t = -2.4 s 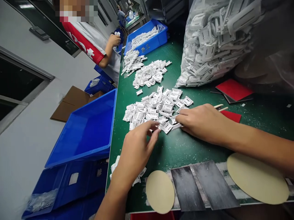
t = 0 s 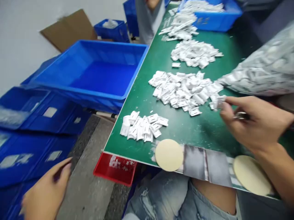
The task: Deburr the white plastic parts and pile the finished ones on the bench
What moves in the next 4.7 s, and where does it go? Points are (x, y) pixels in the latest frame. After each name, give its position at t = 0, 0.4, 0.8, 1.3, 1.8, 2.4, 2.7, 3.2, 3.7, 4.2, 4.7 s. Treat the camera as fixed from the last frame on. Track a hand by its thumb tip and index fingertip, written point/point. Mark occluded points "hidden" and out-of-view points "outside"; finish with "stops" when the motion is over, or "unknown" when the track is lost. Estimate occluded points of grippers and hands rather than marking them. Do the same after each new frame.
small metal deburring tool: (241, 116) (258, 115) (258, 119) (229, 123) (231, 121) (230, 123) (228, 127) (244, 115) (229, 119) (229, 118) (228, 123)
white slotted plastic part: (221, 101) (228, 104) (231, 106) (226, 118) (228, 119) (226, 118) (225, 118) (217, 106) (223, 113) (224, 114) (222, 112)
right hand: (224, 107)/(225, 98) (232, 107)/(238, 101) (233, 110)/(237, 104) (221, 133)/(225, 125) (221, 129)/(228, 126) (222, 128)/(232, 129) (221, 128)/(232, 132) (224, 123)/(230, 113) (216, 127)/(230, 120) (218, 120)/(238, 123) (217, 123)/(238, 128)

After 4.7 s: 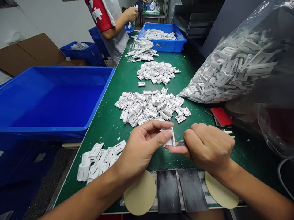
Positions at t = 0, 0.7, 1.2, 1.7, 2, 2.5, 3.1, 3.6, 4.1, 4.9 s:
small metal deburring tool: (181, 144) (181, 140) (181, 142) (199, 139) (204, 117) (194, 119) (197, 125) (201, 131) (213, 137) (207, 170)
white slotted plastic part: (170, 137) (171, 140) (170, 140) (163, 131) hidden hidden hidden hidden hidden hidden
white slotted plastic part: hidden hidden hidden (163, 129) (163, 129) (163, 129) (163, 129) (163, 131) (187, 127) (179, 151)
left hand: (174, 131)/(173, 126) (175, 133)/(172, 128) (175, 132)/(171, 127) (166, 122)/(163, 120) (146, 117)/(146, 113) (136, 145)/(137, 141) (159, 127)/(158, 126) (162, 136)/(160, 132) (174, 137)/(176, 127) (165, 158)/(176, 147)
right hand: (169, 148)/(191, 146) (170, 144)/(190, 144) (170, 150)/(191, 146) (186, 145)/(197, 141) (194, 112)/(206, 124) (186, 116)/(195, 124) (176, 131)/(185, 129) (181, 126)/(183, 119) (183, 132)/(179, 134) (177, 161)/(181, 172)

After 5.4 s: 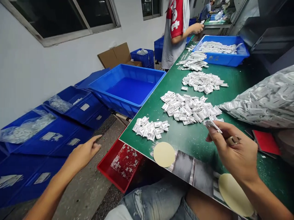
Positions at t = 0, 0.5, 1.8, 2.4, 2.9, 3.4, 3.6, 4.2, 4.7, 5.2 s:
small metal deburring tool: (233, 141) (231, 136) (210, 136) (208, 139) (216, 138) (209, 136) (207, 137) (206, 137) (222, 139) hidden
white slotted plastic part: (213, 126) (208, 124) (199, 134) (199, 132) (202, 126) (201, 129) (201, 132) (200, 133) (194, 123) hidden
right hand: (209, 130)/(206, 127) (210, 126)/(202, 131) (198, 139)/(211, 143) (199, 138)/(213, 148) (202, 133)/(200, 135) (198, 138)/(203, 137) (197, 137)/(206, 141) (199, 138)/(211, 145) (210, 134)/(220, 143) (212, 131)/(208, 130)

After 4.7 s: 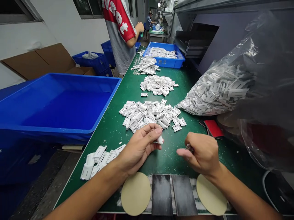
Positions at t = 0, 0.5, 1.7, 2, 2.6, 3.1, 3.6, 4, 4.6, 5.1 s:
small metal deburring tool: (188, 147) hidden (183, 154) (179, 171) (195, 141) (194, 142) (185, 148) (183, 147) (182, 149) (189, 153)
white slotted plastic part: (177, 128) (175, 130) (168, 139) (163, 153) (178, 135) (171, 129) (173, 144) stops
left hand: (162, 129)/(161, 132) (137, 138)/(141, 134) (166, 142)/(172, 137) (117, 119)/(121, 113) unknown
right hand: (177, 148)/(187, 150) (179, 133)/(176, 133) (172, 145)/(168, 142) (172, 154)/(165, 149) (181, 135)/(179, 146) (179, 142)/(171, 140) (176, 160)/(182, 150) (174, 159)/(184, 149) (174, 156)/(188, 152) (176, 158)/(182, 149)

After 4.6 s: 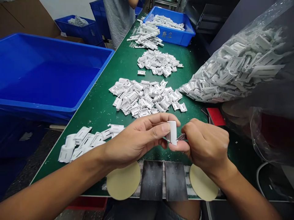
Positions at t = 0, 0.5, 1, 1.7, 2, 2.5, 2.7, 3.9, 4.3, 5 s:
small metal deburring tool: (181, 137) (191, 143) (194, 135) (179, 133) (179, 135) (179, 138) (179, 143) (183, 145) (179, 138) (194, 132)
white slotted plastic part: (172, 133) (173, 132) (164, 121) (167, 132) (167, 132) (167, 130) (164, 128) hidden hidden hidden
white slotted plastic part: (183, 108) (183, 108) (183, 108) (183, 108) (183, 108) (183, 108) (183, 108) (173, 116) (161, 130) (176, 120)
left hand: (172, 123)/(179, 128) (173, 122)/(179, 126) (167, 112)/(168, 111) (173, 126)/(179, 121) (173, 126)/(179, 120) (173, 125)/(180, 119) (169, 118)/(175, 111) (167, 117)/(172, 113) (159, 129)/(166, 120) outside
right hand: (172, 145)/(187, 140) (174, 148)/(181, 136) (173, 136)/(178, 120) (166, 147)/(183, 134) (166, 147)/(186, 138) (167, 144)/(188, 142) (171, 151)/(186, 147) (171, 130)/(166, 125) (163, 137)/(163, 139) (173, 130)/(176, 127)

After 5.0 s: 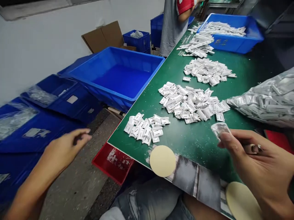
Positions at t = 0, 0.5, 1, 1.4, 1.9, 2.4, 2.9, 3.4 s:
small metal deburring tool: (253, 149) (253, 155) (230, 138) (222, 145) (223, 142) (222, 144) (222, 146) (233, 149)
white slotted plastic part: (221, 131) (223, 133) (214, 134) (213, 138) (214, 137) (214, 137) (213, 136) (212, 133)
left hand: (92, 125)/(94, 122) (216, 123)/(214, 110) (221, 131)/(228, 129) (222, 134)/(229, 132) (225, 133)/(230, 132) (224, 131)/(229, 132) (224, 131)/(228, 131) (221, 132)/(221, 127)
right hand: (223, 139)/(227, 137) (228, 138)/(226, 150) (217, 144)/(223, 140) (209, 149)/(226, 150) (212, 148)/(229, 151) (212, 149)/(229, 154) (211, 146)/(229, 155) (218, 143)/(217, 148)

